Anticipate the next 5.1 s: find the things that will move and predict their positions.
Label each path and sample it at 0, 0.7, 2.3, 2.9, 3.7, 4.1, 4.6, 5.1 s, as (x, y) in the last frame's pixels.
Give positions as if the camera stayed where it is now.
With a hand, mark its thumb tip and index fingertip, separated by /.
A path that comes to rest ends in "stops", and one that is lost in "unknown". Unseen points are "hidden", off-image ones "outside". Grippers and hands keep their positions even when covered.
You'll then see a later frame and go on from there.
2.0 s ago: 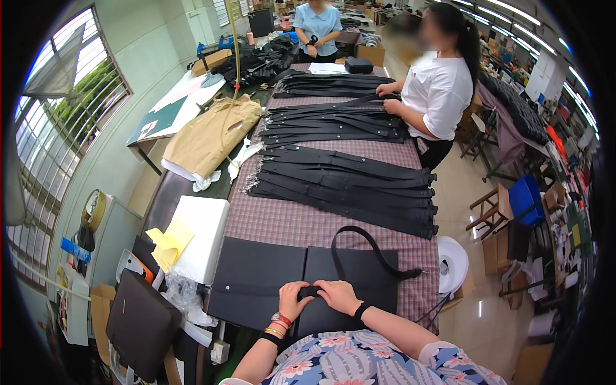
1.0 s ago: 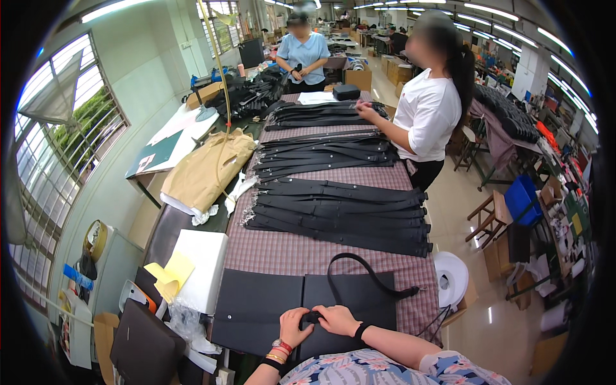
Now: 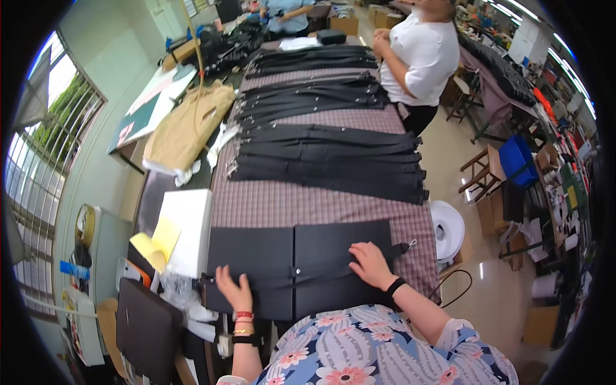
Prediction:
black shoulder strap with metal clasps: (306, 275) (302, 283) (311, 282) (304, 281) (306, 275) (308, 276) (313, 271) (322, 269)
left hand: (243, 277)/(226, 268) (288, 295)/(286, 289) (303, 286)/(303, 280) (266, 295)/(260, 276) (224, 296)/(223, 291) (223, 291)/(221, 288) (220, 290)/(219, 288) (217, 290)/(216, 285)
right hand: (352, 266)/(352, 252) (371, 267)/(371, 260) (374, 268)/(373, 264) (379, 266)/(377, 262) (412, 250)/(409, 244) (411, 243)/(414, 238) (423, 249)/(427, 240) (405, 252)/(406, 239)

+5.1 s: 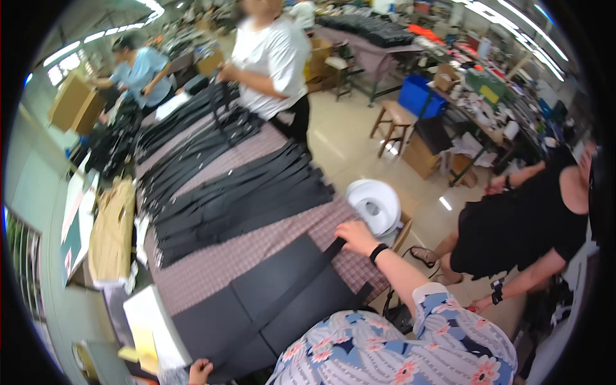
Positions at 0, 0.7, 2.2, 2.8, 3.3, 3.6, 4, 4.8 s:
black shoulder strap with metal clasps: (279, 303) (311, 280) (261, 327) (267, 313) (268, 316) (269, 317) (272, 325) (278, 338)
left hand: (212, 366)/(209, 362) (206, 353)/(200, 333) (229, 326)/(207, 307) (247, 317)/(223, 299) (258, 320)/(238, 300) (258, 321)/(239, 303) (255, 322)/(256, 316) (232, 322)/(223, 309)
right hand: (344, 247)/(337, 236) (214, 355)/(192, 339) (230, 326)/(217, 302) (253, 285)/(230, 271) (256, 292)/(231, 278) (257, 295)/(235, 280) (260, 312)/(236, 298) (248, 328)/(231, 314)

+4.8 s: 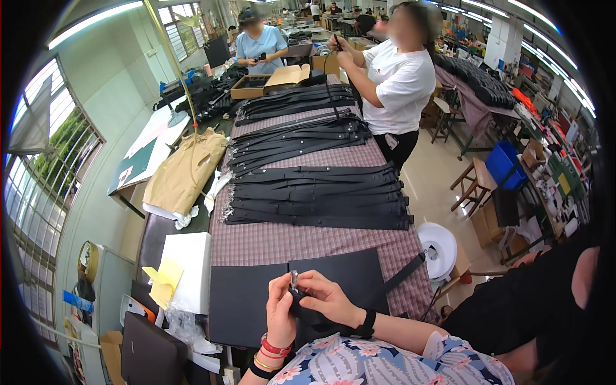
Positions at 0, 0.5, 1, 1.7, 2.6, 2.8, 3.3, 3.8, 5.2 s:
black shoulder strap with metal clasps: (322, 322) (319, 325) (319, 322) (292, 304) (288, 309) (295, 317) (288, 300) (308, 290) (305, 299)
left hand: (290, 292)/(289, 277) (290, 293)/(302, 304) (300, 291)/(301, 296) (202, 293)/(218, 298) (184, 304)/(194, 304) (183, 310)/(191, 308) (214, 308)/(195, 308) (256, 314)/(243, 313) (222, 319)/(224, 313)
right hand: (302, 303)/(292, 285) (294, 313)/(287, 295) (294, 319)/(290, 301) (269, 320)/(260, 284) (273, 321)/(261, 290) (325, 312)/(317, 285) (380, 289)/(373, 285) (383, 274)/(374, 267) (409, 269)/(403, 264)

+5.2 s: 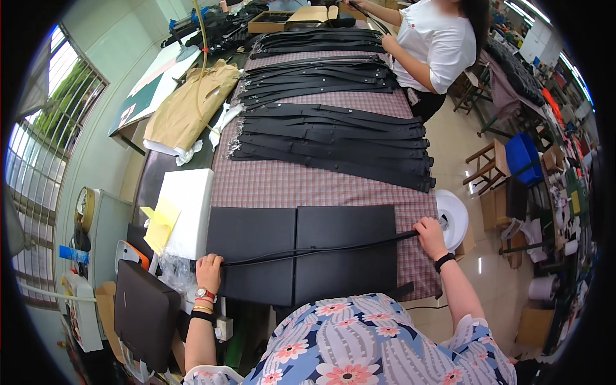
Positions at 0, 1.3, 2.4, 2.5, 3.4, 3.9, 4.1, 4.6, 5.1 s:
black shoulder strap with metal clasps: (310, 251) (315, 260) (310, 274) (309, 273) (311, 269) (324, 288) (332, 287) (335, 276) (338, 275)
left hand: (219, 267)/(221, 261) (316, 268)/(314, 255) (222, 268)/(219, 263) (219, 265)/(215, 259) (273, 253)/(273, 236) (281, 244)/(276, 223) (275, 245)/(268, 227) (278, 255)/(258, 239) (271, 257)/(260, 242)
right hand: (421, 236)/(417, 229) (327, 262)/(327, 254) (411, 231)/(418, 232) (413, 230)/(419, 229) (294, 258)/(299, 237) (302, 259)/(294, 235) (296, 259)/(290, 237) (292, 256)/(288, 239) (287, 264)/(284, 248)

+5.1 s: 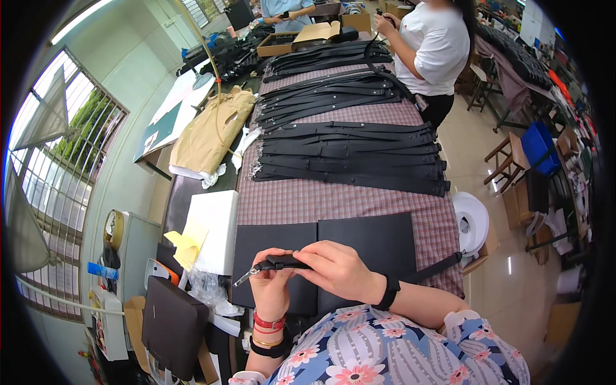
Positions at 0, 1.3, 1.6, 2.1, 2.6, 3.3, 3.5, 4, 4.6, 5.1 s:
black shoulder strap with metal clasps: (351, 279) (322, 263) (325, 261) (337, 263) (332, 264) (333, 257) (337, 255) (337, 259) (337, 265) (338, 250)
left hand: (289, 265)/(279, 252) (208, 251)/(214, 250) (227, 257)/(225, 255) (317, 277)/(311, 256) (245, 276)/(243, 266) (285, 268)/(284, 247) (259, 271)/(265, 264) (248, 278)/(256, 267) (242, 282)/(245, 269) (242, 267)/(243, 261)
right hand: (303, 270)/(299, 255) (425, 250)/(422, 245) (419, 252)/(418, 238) (387, 270)/(379, 248) (434, 247)/(433, 241) (403, 258)/(398, 241) (417, 242)/(412, 237) (426, 244)/(423, 233) (434, 249)/(431, 237) (445, 227)/(444, 225)

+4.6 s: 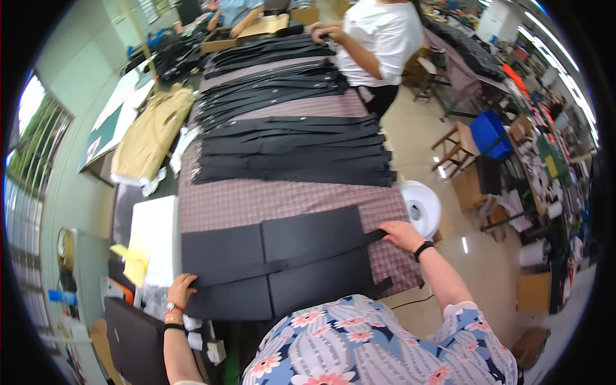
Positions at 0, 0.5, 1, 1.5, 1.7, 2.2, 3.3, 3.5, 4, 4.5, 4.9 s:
black shoulder strap with metal clasps: (287, 264) (286, 249) (286, 248) (290, 258) (290, 258) (290, 258) (290, 258) (290, 258) (290, 258) (288, 260) (281, 250)
left hand: (194, 292)/(195, 278) (191, 277)/(191, 271) (196, 283)/(193, 270) outside unknown
right hand: (385, 239)/(381, 227) (395, 217)/(394, 215) (393, 222)/(390, 216) (329, 290)/(314, 274) (312, 293)/(292, 274) (316, 293)/(298, 274) (376, 284)/(376, 276) (375, 284)/(374, 274) (370, 286)/(369, 278) (387, 239)/(385, 222) (390, 227)/(386, 220)

